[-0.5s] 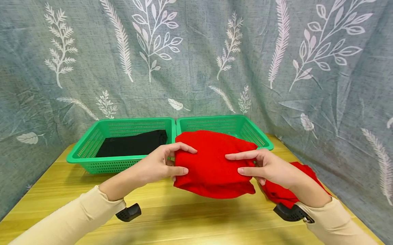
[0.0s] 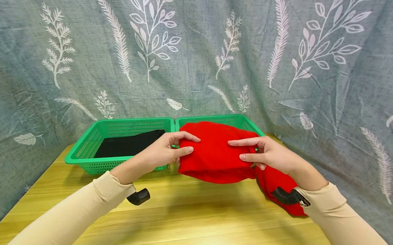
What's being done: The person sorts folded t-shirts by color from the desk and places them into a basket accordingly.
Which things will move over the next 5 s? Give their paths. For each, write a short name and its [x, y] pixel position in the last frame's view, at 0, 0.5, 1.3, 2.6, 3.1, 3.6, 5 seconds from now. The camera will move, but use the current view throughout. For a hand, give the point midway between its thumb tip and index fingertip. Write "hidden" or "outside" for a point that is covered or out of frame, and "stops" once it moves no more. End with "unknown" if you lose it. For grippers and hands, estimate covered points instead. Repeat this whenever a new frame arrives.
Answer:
red folded t-shirt: [217, 152] [219, 140] [223, 134] [219, 133] [216, 142] stops
left hand: [201, 146] [204, 135] [211, 130] [208, 134] [205, 136] [208, 138] [241, 169]
right hand: [238, 150] [237, 139] [239, 130] [235, 132] [241, 132] [242, 131] [286, 149]

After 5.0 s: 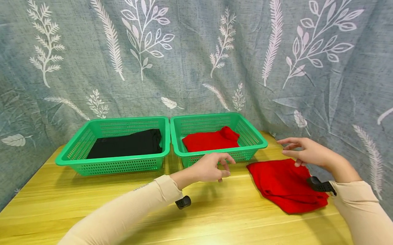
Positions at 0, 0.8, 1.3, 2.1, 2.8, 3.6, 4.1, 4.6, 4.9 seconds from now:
red folded t-shirt: [287, 184] [288, 184] [275, 188] [245, 196] [214, 201] [194, 204] [193, 207] stops
left hand: [236, 168] [244, 187] [241, 188] [220, 189] [191, 190] [172, 192] [179, 194] [182, 195] [183, 197]
right hand: [280, 147] [296, 172] [283, 175] [258, 181] [234, 186] [222, 190] [218, 193] [212, 194] [211, 195]

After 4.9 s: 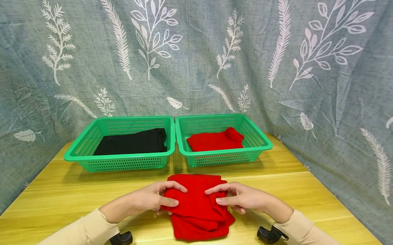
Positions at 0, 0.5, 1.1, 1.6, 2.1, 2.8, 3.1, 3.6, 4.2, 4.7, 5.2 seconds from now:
red folded t-shirt: [198, 206] [198, 205] [199, 202] [199, 198] [201, 192] [205, 178] [207, 167] [211, 151] [215, 138] [216, 131] [215, 127]
left hand: [188, 196] [187, 195] [188, 193] [189, 190] [189, 185] [192, 172] [195, 163] [198, 144] [203, 130] [205, 125] [205, 124]
right hand: [215, 195] [216, 196] [217, 191] [218, 189] [221, 185] [227, 171] [229, 161] [232, 143] [235, 129] [234, 123] [231, 121]

